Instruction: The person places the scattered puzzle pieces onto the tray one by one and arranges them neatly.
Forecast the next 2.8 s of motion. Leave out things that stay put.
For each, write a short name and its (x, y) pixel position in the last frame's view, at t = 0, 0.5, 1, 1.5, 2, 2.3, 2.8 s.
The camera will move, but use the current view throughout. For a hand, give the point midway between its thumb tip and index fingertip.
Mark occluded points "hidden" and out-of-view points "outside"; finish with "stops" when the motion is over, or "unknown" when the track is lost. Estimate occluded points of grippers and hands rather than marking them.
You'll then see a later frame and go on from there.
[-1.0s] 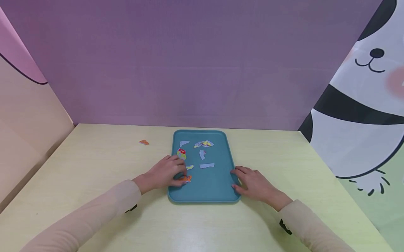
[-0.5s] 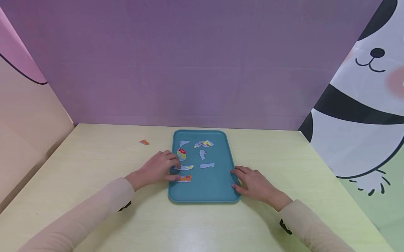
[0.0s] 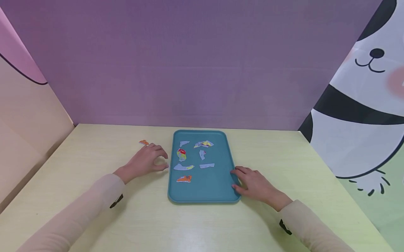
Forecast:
left hand: (176, 161) (163, 152) (155, 146) (152, 143) stops

